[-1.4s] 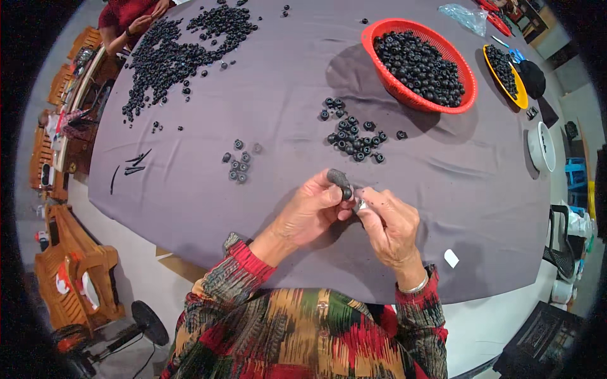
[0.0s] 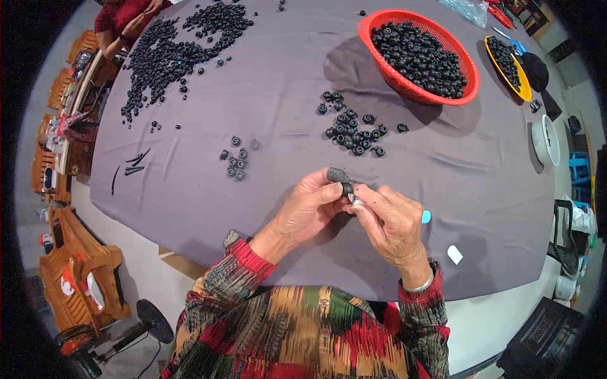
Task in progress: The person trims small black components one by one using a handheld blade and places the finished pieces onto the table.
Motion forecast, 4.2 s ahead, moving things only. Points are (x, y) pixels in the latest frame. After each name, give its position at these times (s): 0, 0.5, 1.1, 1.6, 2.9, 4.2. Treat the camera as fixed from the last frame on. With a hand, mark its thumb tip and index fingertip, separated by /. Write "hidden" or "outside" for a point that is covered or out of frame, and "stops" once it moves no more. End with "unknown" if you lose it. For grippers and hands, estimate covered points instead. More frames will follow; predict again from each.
white and turquoise craft knife: (360, 202) (360, 204) (360, 204) hidden (381, 209) (378, 206)
left hand: (339, 186)/(343, 180) (335, 188)/(342, 183) (336, 189)/(345, 185) (335, 187)/(345, 183) (341, 186)/(347, 185) (265, 161)/(263, 160)

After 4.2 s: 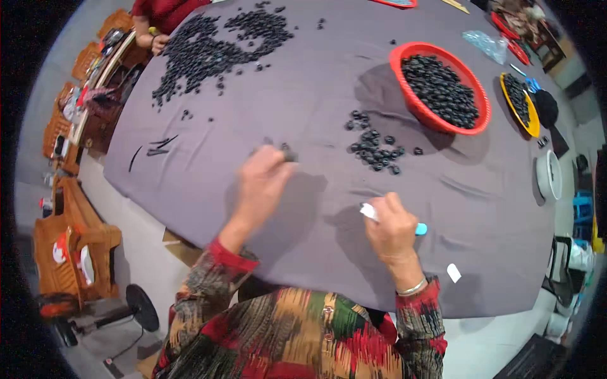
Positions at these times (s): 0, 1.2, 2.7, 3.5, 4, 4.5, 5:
white and turquoise craft knife: (389, 219) (393, 221) (388, 231) (376, 234) (393, 230) (386, 241) (379, 219)
left hand: (291, 164)/(290, 163) (370, 202)/(374, 195) (365, 200)/(368, 197) (360, 192)/(359, 187) (360, 200)/(364, 194) (361, 202)/(364, 197) (357, 201)/(361, 199)
right hand: (371, 209)/(376, 205) (386, 210)/(390, 185) (372, 212)/(377, 203) (364, 214)/(367, 207) (379, 211)/(386, 195) (366, 225)/(373, 211) (375, 220)/(379, 201)

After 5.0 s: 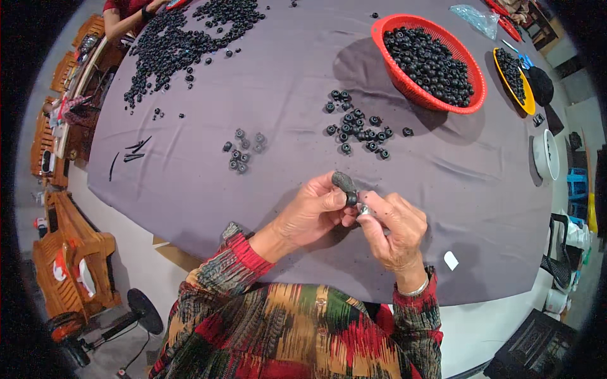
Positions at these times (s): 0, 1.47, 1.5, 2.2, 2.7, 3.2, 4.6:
white and turquoise craft knife: (368, 211) (370, 206) (370, 206) (382, 207) (373, 214) (366, 214) (373, 204)
small black round component: (350, 199) (353, 195) (353, 195) (354, 190) (354, 189) (352, 186) hidden
left hand: (342, 193)/(347, 190) (343, 191)/(350, 189) (343, 190)/(349, 189) (348, 188)/(353, 187) (346, 184)/(351, 180) (350, 185)/(358, 176) (356, 167)/(363, 161)
right hand: (363, 213)/(367, 193) (367, 209)/(366, 192) (366, 209)/(366, 192) (361, 193)/(361, 187) (365, 200)/(360, 181) (361, 198)/(357, 180) (368, 193)/(375, 177)

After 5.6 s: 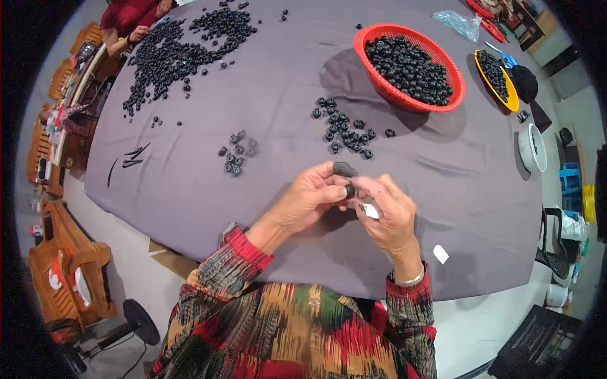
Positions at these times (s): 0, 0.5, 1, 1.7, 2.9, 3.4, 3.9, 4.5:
white and turquoise craft knife: (373, 211) (365, 220) (368, 197) (359, 199) (369, 207) (352, 210) (368, 200) (373, 196)
small black round component: (349, 191) (347, 188) (345, 184) hidden (343, 184) (339, 179) hidden hidden
left hand: (345, 190)/(352, 175) (343, 188)/(349, 185) (337, 180)/(342, 176) unknown
right hand: (356, 201)/(353, 183) (355, 200)/(352, 187) (356, 198)/(363, 177) (353, 199)/(354, 183) (355, 193)/(359, 175) (347, 196)/(344, 180) (354, 192)/(357, 191) (362, 189)/(363, 182)

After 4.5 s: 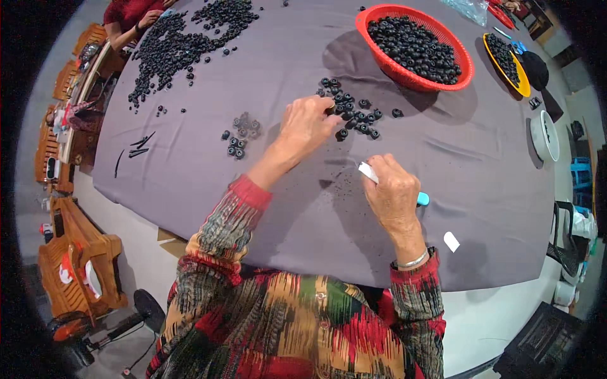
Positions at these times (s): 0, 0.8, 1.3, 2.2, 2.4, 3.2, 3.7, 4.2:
white and turquoise craft knife: (382, 179) (381, 190) (376, 193) (372, 194) (383, 193) (378, 192) (412, 178) (403, 173)
small black round component: (334, 114) (346, 163) (353, 174) (355, 185) (361, 179) hidden hidden hidden
left hand: (334, 118)/(327, 108) (341, 157)/(357, 140) (344, 166)/(358, 143) (354, 183)/(367, 153) (356, 173)/(365, 151) (337, 160)/(342, 146) (226, 80)/(216, 65) (346, 139)/(347, 127)
right hand: (370, 172)/(372, 165) (359, 178)/(371, 158) (354, 183)/(356, 161) (348, 192)/(347, 174) (360, 184)/(361, 170) (358, 180)/(365, 173) (394, 156)/(403, 160) (386, 155)/(396, 154)

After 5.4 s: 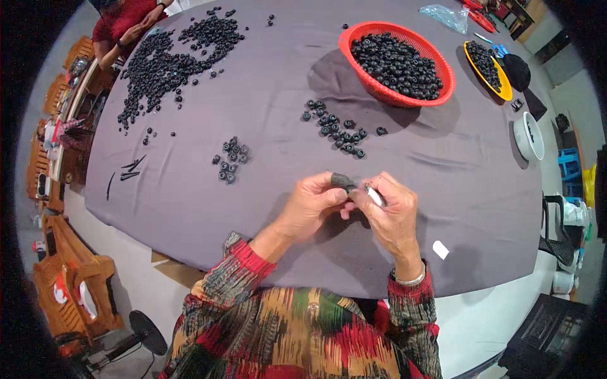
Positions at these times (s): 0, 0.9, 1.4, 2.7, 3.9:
white and turquoise craft knife: (377, 197) (367, 217) (368, 225) (356, 200) (355, 200)
small black round component: (350, 193) (346, 194) (343, 193) (338, 187) (337, 190)
left hand: (344, 193)/(350, 185) (340, 191)/(355, 189) (340, 193)/(348, 190) (334, 184)/(341, 179) (334, 191)/(339, 188)
right hand: (356, 194)/(360, 190) (343, 207)/(353, 186) (351, 208)/(351, 191) (351, 206)/(354, 186) (346, 202)/(348, 192)

